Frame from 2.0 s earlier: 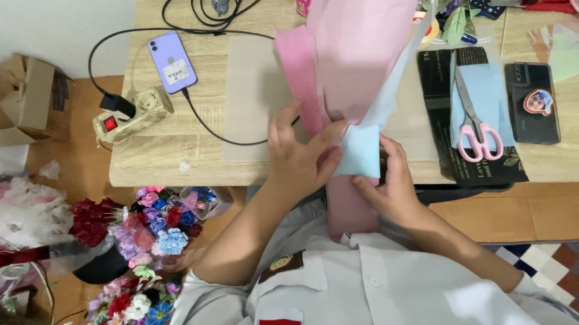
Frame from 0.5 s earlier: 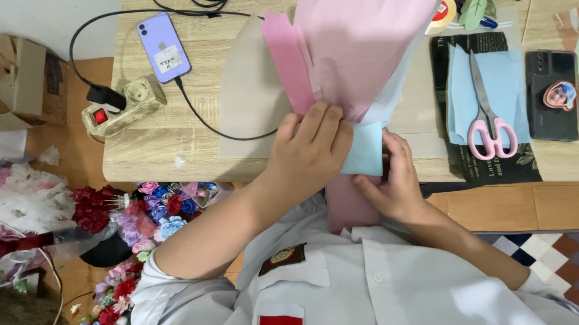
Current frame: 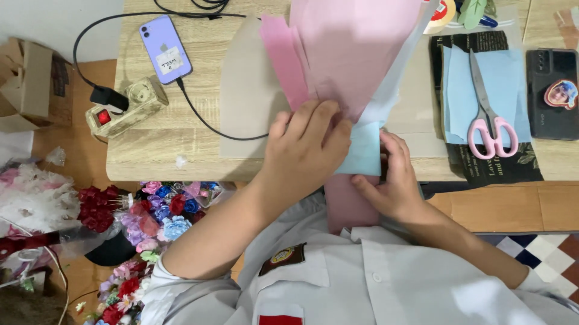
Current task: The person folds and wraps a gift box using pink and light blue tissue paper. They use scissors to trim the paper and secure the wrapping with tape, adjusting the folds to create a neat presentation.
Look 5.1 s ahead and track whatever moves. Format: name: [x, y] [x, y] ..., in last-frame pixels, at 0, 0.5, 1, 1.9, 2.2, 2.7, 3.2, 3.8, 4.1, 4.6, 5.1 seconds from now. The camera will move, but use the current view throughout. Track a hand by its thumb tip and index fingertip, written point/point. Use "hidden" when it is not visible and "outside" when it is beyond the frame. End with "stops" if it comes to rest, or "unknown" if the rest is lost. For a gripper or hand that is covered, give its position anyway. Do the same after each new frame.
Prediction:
bouquet wrapped in pink and light blue paper: [348, 90] [358, 90] [351, 85] [331, 92] [334, 90] [336, 90] [342, 89] [341, 99] [346, 103] stops
left hand: [340, 130]/[340, 127] [358, 89]/[365, 105] [360, 77]/[371, 87] [348, 102]/[351, 112] [347, 91]/[351, 104] [349, 78]/[351, 91] [345, 78]/[349, 77] [351, 173]/[353, 170] [339, 179]/[343, 173] [351, 185]/[346, 180] [353, 192]/[344, 183]
right hand: [351, 179]/[381, 133] [355, 179]/[386, 130] [354, 176]/[379, 127] [337, 176]/[339, 126] [316, 176]/[335, 127] [320, 178]/[333, 126] [319, 179]/[332, 125] [334, 179]/[345, 130] [359, 176]/[360, 155] [364, 175]/[363, 174] [355, 182]/[354, 179]

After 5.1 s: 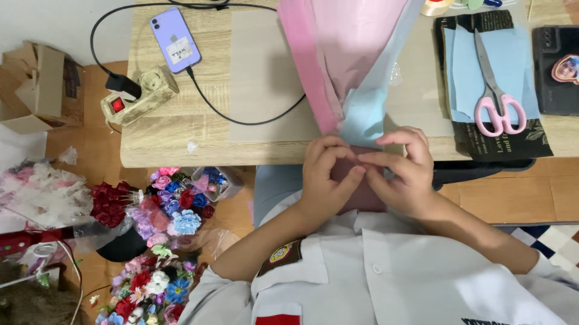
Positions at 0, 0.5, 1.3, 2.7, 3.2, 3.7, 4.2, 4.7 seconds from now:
left hand: [362, 166]/[352, 159] [351, 163]/[351, 167] [348, 165]/[350, 168] [355, 165]/[358, 166] [358, 166]/[360, 164] [358, 169]/[356, 157] [358, 177]/[357, 171] [354, 170]/[353, 171]
right hand: [363, 158]/[363, 154] [359, 158]/[364, 142] [355, 189]/[371, 166] [364, 163]/[368, 162] [368, 172]/[369, 171] [366, 178]/[367, 174] [364, 174]/[366, 173] [359, 167]/[366, 157]

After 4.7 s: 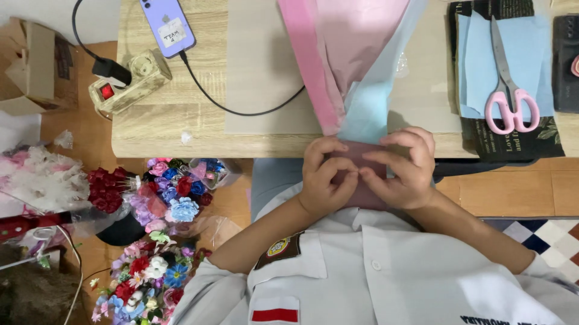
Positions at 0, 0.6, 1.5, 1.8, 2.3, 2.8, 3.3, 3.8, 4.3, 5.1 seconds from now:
bouquet wrapped in pink and light blue paper: [353, 77] [354, 78] [342, 72] [337, 75] [338, 72] [334, 72] [336, 72] [343, 77] [344, 78] [351, 77]
left hand: [355, 167]/[353, 169] [352, 168]/[352, 168] [185, 139]/[190, 140] [177, 135]/[172, 129] [198, 138]/[195, 145] [193, 137]/[186, 131] [298, 137]/[295, 124] [330, 142]/[313, 121] [327, 134]/[316, 117] [342, 126]/[338, 115]
right hand: [360, 164]/[368, 154] [359, 167]/[363, 165] [347, 156]/[343, 151] [343, 159]/[340, 153] [342, 156]/[337, 151] [337, 164]/[335, 155] [340, 167]/[337, 156] [349, 167]/[347, 159] [350, 167]/[348, 159] [353, 168]/[358, 160]

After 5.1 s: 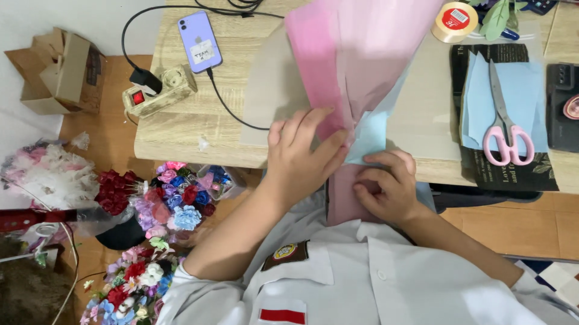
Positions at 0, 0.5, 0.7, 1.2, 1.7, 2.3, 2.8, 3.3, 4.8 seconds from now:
left hand: [347, 143]/[345, 133] [356, 136]/[356, 144] [354, 134]/[357, 136] [349, 134]/[344, 135] [346, 124]/[343, 136] [350, 131]/[350, 140] [351, 138]/[347, 139] [346, 142]/[346, 145] [326, 134]/[331, 139]
right hand: [355, 184]/[361, 178] [356, 183]/[360, 176] [355, 183]/[360, 176] [354, 183]/[360, 176] [352, 184]/[355, 178] [352, 185]/[358, 158] [351, 186]/[352, 161] [352, 188]/[354, 163] [329, 148]/[343, 141]

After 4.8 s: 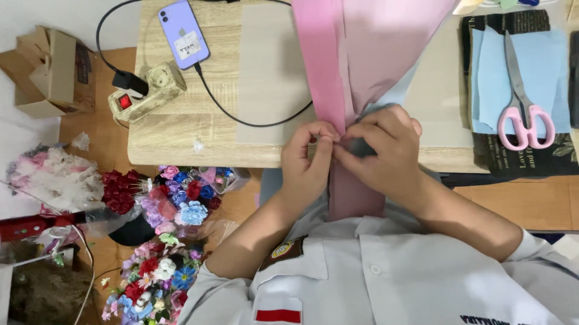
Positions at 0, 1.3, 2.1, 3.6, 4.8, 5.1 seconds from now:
bouquet wrapped in pink and light blue paper: [364, 90] [350, 92] [352, 107] [364, 134] stops
small piece of clear tape: [337, 141] hidden [329, 154] [372, 199] [372, 209] [378, 215]
left hand: [327, 132]/[332, 137] [288, 117]/[292, 119] [322, 151]/[329, 153] [362, 191]/[374, 197] [367, 201]/[369, 206] [375, 208]/[378, 208]
right hand: [330, 146]/[346, 138] [325, 137]/[337, 135] [338, 157]/[336, 134] [377, 209]/[380, 208] [380, 216]/[379, 213] [386, 220]/[386, 218]

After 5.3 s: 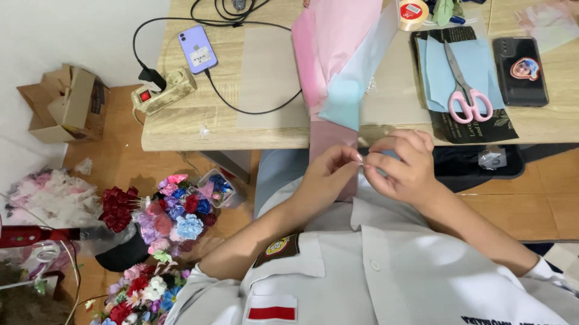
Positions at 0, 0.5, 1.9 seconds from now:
left hand: [356, 163]/[362, 159] [358, 166]/[361, 163] [365, 177]/[365, 163]
right hand: [366, 161]/[366, 163] [365, 172]/[364, 172] [369, 164]/[372, 167]

